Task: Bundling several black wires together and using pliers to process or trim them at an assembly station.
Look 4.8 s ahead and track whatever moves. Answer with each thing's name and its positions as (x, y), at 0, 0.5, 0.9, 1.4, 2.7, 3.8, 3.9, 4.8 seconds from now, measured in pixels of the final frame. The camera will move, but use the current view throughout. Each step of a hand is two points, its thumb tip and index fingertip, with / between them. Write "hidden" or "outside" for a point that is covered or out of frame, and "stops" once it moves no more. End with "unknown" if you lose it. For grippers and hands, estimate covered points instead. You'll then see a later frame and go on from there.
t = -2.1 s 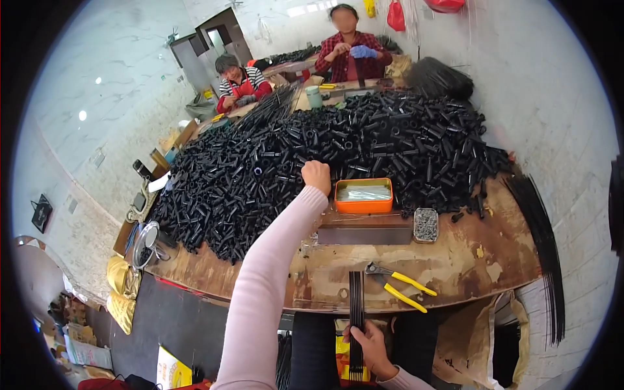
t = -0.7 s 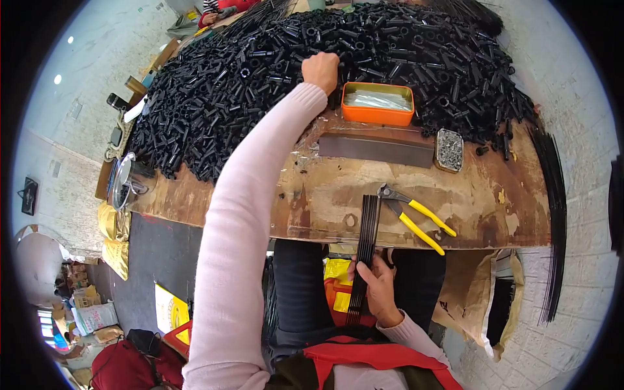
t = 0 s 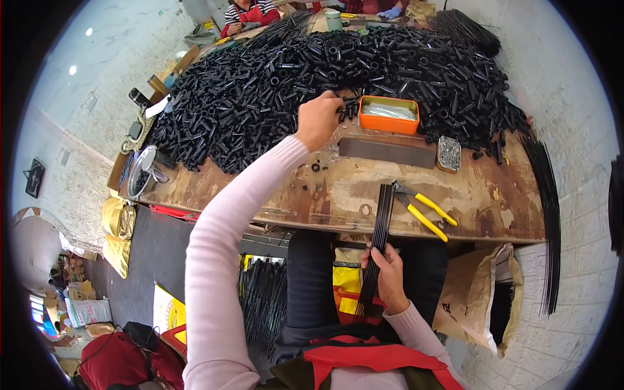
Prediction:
bundle of black wire ribs: (377, 250) (377, 251) (378, 245) (373, 256) (356, 345) stops
black plastic tubular runner: hidden hidden hidden hidden (259, 236) (298, 283) (297, 283) (303, 283)
left hand: (339, 115)/(340, 110) (336, 94)/(334, 89) (303, 99)/(305, 98) (344, 112)/(343, 113) (304, 243)/(309, 233) (312, 273)/(321, 269) (314, 274)/(322, 270) (323, 277)/(334, 269)
right hand: (374, 250)/(370, 246) (373, 253)/(369, 249) (374, 250)/(370, 244) (370, 254)/(366, 249) (348, 310)/(348, 304) (346, 313)/(347, 308) stops

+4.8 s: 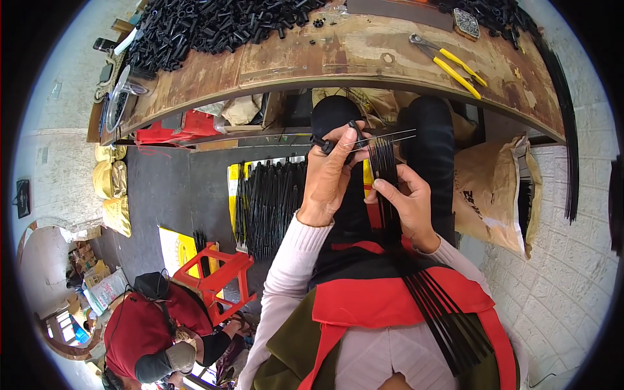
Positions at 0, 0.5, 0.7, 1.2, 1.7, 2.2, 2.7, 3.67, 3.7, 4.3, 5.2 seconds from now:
black plastic tubular runner: (323, 145) (324, 146) (322, 149) (320, 164) (323, 163) (321, 161) (324, 161) (332, 171) (333, 172) (363, 125) (359, 108)
small black plastic notch cap: (354, 133) (358, 135) (356, 137) (356, 140) (357, 140) (356, 138) (356, 140) (363, 150) (365, 150) hidden hidden
left hand: (348, 132)/(358, 126) (351, 135)/(358, 129) (350, 137)/(357, 131) (360, 160)/(355, 137) (361, 156)/(355, 136) (357, 152)/(355, 133) (354, 156)/(350, 131) (358, 165)/(373, 150) (359, 163)/(373, 149) (393, 148)/(405, 127) (367, 127)/(360, 107)
right hand: (378, 182)/(377, 176) (376, 180)/(375, 175) (374, 182)/(375, 176) (373, 187)/(373, 179) (378, 179)/(375, 169) (374, 176)/(371, 171) (373, 180)/(368, 178) (382, 183)/(371, 171) (381, 185)/(370, 172) (382, 187)/(369, 168) (379, 179)/(367, 157)

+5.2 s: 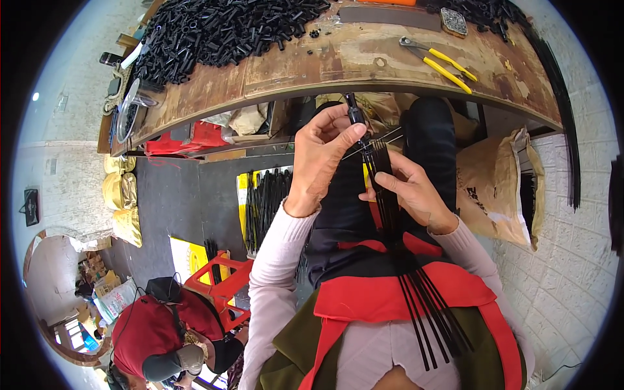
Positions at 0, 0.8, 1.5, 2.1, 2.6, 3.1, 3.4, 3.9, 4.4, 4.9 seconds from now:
bundle of black wire ribs: (391, 226) (393, 224) (391, 223) (394, 222) (394, 223) (389, 208) (362, 175) (348, 160) (338, 156) (341, 164)
black plastic tubular runner: (355, 111) (360, 123) (353, 125) (358, 129) (360, 125) (357, 120) (341, 120) (319, 107) (309, 111) (313, 113)
left hand: (363, 129)/(357, 111) (359, 150)/(346, 124) (356, 152)/(336, 128) (363, 159)/(344, 110) (364, 155)/(356, 122) (358, 152)/(357, 124) (349, 159)/(339, 126) (334, 144)/(329, 115) (332, 148)/(323, 118) (337, 144)/(336, 117)
right hand: (378, 176)/(367, 157) (381, 175)/(367, 157) (377, 174)/(365, 166) (383, 177)/(365, 162) (381, 174)/(365, 162) (377, 170)/(362, 156) (370, 164)/(362, 145) (354, 156)/(347, 149) (348, 155)/(343, 150) (355, 157)/(349, 149)

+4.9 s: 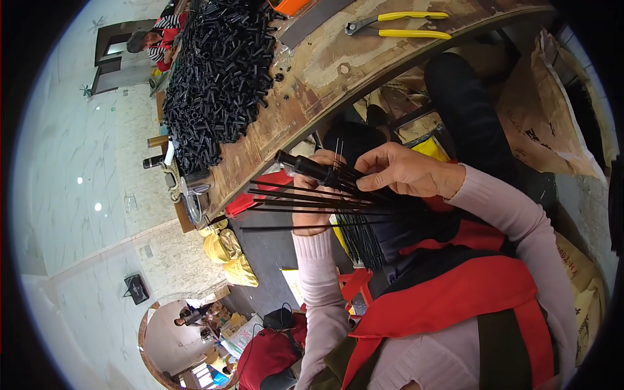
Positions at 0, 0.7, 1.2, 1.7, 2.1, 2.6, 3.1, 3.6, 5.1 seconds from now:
bundle of black wire ribs: (351, 198) (328, 188) (330, 191) (331, 189) (332, 188) (338, 187) (345, 147) (351, 160) (367, 194)
yellow-handled pliers: (395, 24) (395, 24) (395, 24) (395, 24) (395, 24) (395, 24) (395, 24) (432, 78) (437, 163)
black plastic tubular runner: (304, 167) (293, 149) (300, 155) (301, 150) (302, 158) (306, 158) (328, 120) (333, 131) (346, 160)
left hand: (337, 185)/(330, 153) (334, 174)/(326, 165) (348, 169)/(337, 161) (349, 167)/(342, 158) (345, 174)/(347, 158) (346, 170)/(350, 158) (362, 133)/(374, 140) (370, 151)/(372, 136) (392, 190)/(394, 152)
right hand: (361, 187)/(354, 180) (352, 182)/(347, 166) (354, 180)/(356, 176) (361, 171)/(354, 164) (358, 175)/(355, 170) (358, 169)/(343, 169) (411, 78)/(398, 50) (422, 90)/(420, 99) (465, 167)/(425, 144)

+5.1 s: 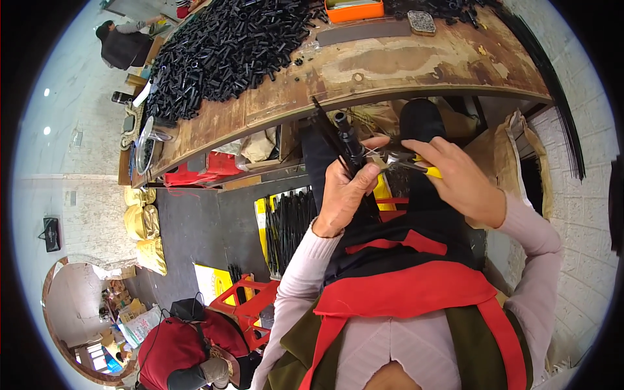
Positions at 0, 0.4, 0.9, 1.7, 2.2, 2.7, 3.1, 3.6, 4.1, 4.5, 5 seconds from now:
bundle of black wire ribs: (353, 168) (352, 169) (362, 173) (355, 171) (351, 175) (361, 168) (342, 163) (347, 167) (349, 184) (348, 165) (354, 169)
yellow-handled pliers: (413, 163) (405, 154) (426, 175) (416, 181) (415, 178) (432, 166) (409, 159) (404, 148) (422, 190) (413, 156) (424, 176)
black plastic tubular runner: (347, 134) (348, 134) (365, 141) (356, 137) (351, 145) (359, 134) (335, 131) (341, 137) (352, 159) (346, 132) (356, 138)
left hand: (380, 165)/(384, 143) (377, 168)/(381, 141) (391, 176)/(397, 151) (379, 171)/(391, 150) (370, 181)/(374, 170) (385, 165)/(387, 169) (360, 157)/(361, 156) (366, 160)/(366, 170) (372, 185)/(367, 178) (373, 158)/(369, 135) (379, 168)/(384, 140)
right hand: (432, 172)/(409, 145) (412, 158)/(394, 125) (434, 197)/(432, 167) (426, 214)/(425, 196) (418, 159)/(443, 212) (419, 155)/(452, 188) (422, 168)/(401, 140) (415, 148)/(394, 118) (423, 230)/(408, 203) (430, 172)/(412, 138) (438, 182)/(426, 156)

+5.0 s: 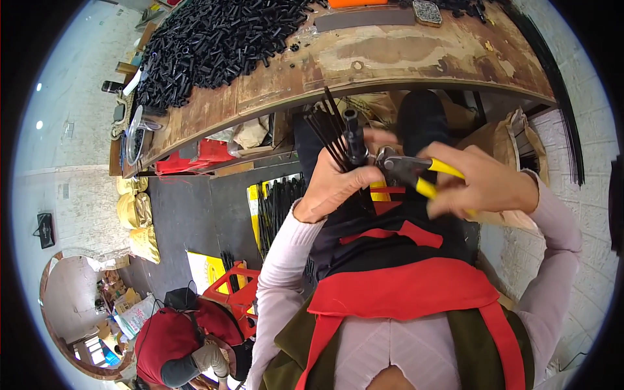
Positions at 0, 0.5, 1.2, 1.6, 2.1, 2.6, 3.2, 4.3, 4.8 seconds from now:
bundle of black wire ribs: (351, 166) (349, 165) (339, 159) (344, 162) (346, 191) (323, 118) (347, 119) (332, 165) (333, 162)
yellow-handled pliers: (424, 175) (424, 181) (404, 150) (406, 171) (420, 196) (422, 77) outside (394, 132) (396, 129)
black plastic tubular runner: (354, 134) (352, 138) (340, 132) (345, 135) (359, 177) (321, 96) (345, 93) (342, 140) (342, 136)
left hand: (379, 167)/(384, 136) (380, 171)/(387, 145) (373, 164)/(369, 142) (373, 167)/(367, 152) (388, 206)/(373, 185) (345, 109)/(345, 108) (365, 108)/(367, 112) (325, 167)/(366, 129) (330, 161)/(369, 126)
right hand: (438, 183)/(427, 154) (435, 204)/(419, 187) (420, 157)/(411, 121) (407, 186)/(405, 182) (417, 212)/(429, 220) (431, 87)/(427, 76) (433, 9)/(436, 9) (368, 161)/(368, 159) (369, 158)/(369, 154)

